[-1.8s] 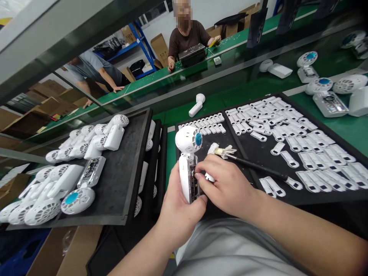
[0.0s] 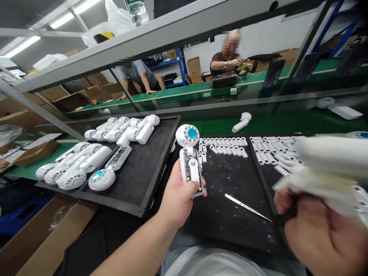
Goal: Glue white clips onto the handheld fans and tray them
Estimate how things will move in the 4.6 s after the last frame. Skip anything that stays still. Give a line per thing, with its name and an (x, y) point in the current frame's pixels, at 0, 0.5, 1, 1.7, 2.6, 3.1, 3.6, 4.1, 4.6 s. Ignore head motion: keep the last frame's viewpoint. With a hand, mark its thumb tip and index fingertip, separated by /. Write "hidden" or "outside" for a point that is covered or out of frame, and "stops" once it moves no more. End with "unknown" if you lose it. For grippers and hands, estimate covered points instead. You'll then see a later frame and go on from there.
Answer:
padded hammer with black handle: (325, 192) (228, 205) (234, 177) (242, 177) (242, 177) (247, 183) (237, 196) (272, 216) (229, 150)
white handheld fan: (190, 159) (199, 158) (196, 125) stops
white handheld fan: (147, 129) (147, 129) (151, 135) (158, 145) (215, 167) (194, 163) (206, 158) (205, 170) (233, 189)
white plastic clip: hidden hidden (199, 171) (203, 177) (223, 185) (199, 174) (203, 176) (208, 178) (234, 218)
left hand: (203, 182)/(196, 163) (195, 177)/(198, 167) (178, 115)/(167, 100) (159, 153)/(153, 148) (225, 197)/(221, 165) (209, 186)/(202, 170) (218, 190)/(210, 161) (217, 190)/(210, 171) (252, 235)/(239, 211)
right hand: (266, 191)/(252, 193) (240, 214)/(236, 224) (231, 178)/(230, 169) (209, 178)/(206, 178) (222, 186)/(222, 179) (254, 190)/(255, 191) (262, 223)/(252, 218) (262, 225)/(254, 223) (242, 178)/(244, 184)

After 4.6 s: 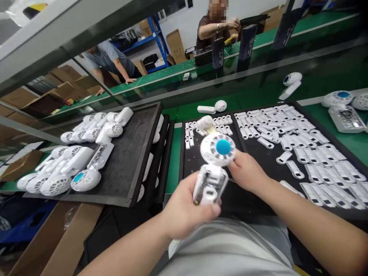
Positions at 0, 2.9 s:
padded hammer with black handle: (212, 132) (235, 174)
white handheld fan: (213, 169) (198, 101)
left hand: (223, 208)/(216, 188) (111, 157)/(104, 146)
right hand: (225, 156)/(227, 162) (202, 147)/(201, 146)

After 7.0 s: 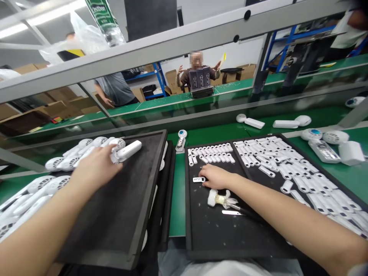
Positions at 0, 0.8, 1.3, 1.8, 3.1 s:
white handheld fan: (122, 152) (132, 159) (162, 145) (208, 148) (221, 167)
white plastic clip: (199, 179) (197, 176) (221, 176) (230, 184) (225, 198)
left hand: (123, 162)/(118, 148) (140, 170)/(134, 162) (169, 159)/(167, 150) (215, 160)/(209, 159) (226, 207)/(226, 175)
right hand: (205, 184)/(201, 178) (200, 176)/(197, 178) (225, 181)/(217, 170) (234, 184)/(225, 174) (230, 205)/(229, 190)

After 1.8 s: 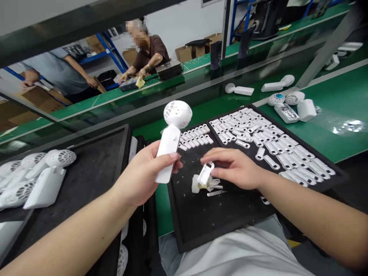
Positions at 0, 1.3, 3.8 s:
padded hammer with black handle: (220, 186) hidden (204, 190)
white handheld fan: (172, 140) (188, 161) (149, 153)
white plastic clip: (205, 173) (201, 193) (156, 159)
left hand: (180, 155)/(176, 154) (204, 201)/(200, 164) (167, 163)/(165, 155)
right hand: (209, 172)/(199, 163) (206, 200)/(203, 182) (211, 191)/(214, 203)

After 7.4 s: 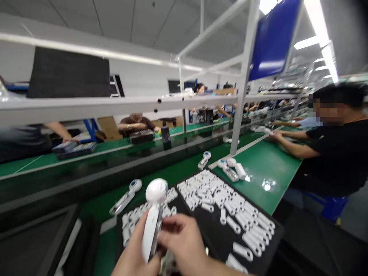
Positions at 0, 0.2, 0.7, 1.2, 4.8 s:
padded hammer with black handle: hidden (175, 263) (186, 232) (169, 236) (189, 256)
white handheld fan: (154, 219) (144, 208) (125, 211) (126, 211) (153, 181)
white plastic clip: hidden (152, 220) (136, 215) (138, 216) hidden
left hand: (160, 238)/(152, 208) (156, 242)/(154, 205) (142, 231)/(140, 202) (146, 244)/(145, 209) (159, 250)/(148, 211)
right hand: (154, 233)/(159, 221) (173, 252)/(172, 220) (196, 240)/(194, 243) (188, 253)/(182, 245) (152, 241)/(160, 227)

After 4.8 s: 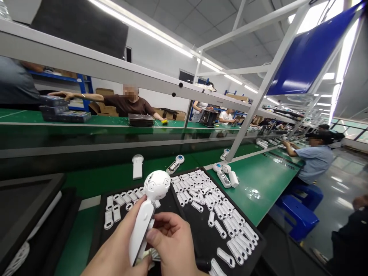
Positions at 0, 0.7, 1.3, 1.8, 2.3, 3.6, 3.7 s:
padded hammer with black handle: (201, 262) (201, 262) (165, 251) (184, 242) (209, 231) (178, 240) (158, 245)
white handheld fan: (147, 215) (146, 207) (124, 192) (128, 198) (137, 203) (137, 217) (132, 222)
white plastic clip: hidden (146, 232) (125, 202) (127, 215) (132, 223) (138, 230) hidden
left hand: (145, 245)/(138, 200) (148, 246)/(143, 196) (129, 220)/(131, 192) (136, 238)/(135, 203) (139, 219)/(141, 209) (149, 238)/(143, 221) (149, 239)/(144, 221)
right hand: (142, 235)/(149, 220) (144, 230)/(155, 221) (171, 254)/(171, 255) unknown

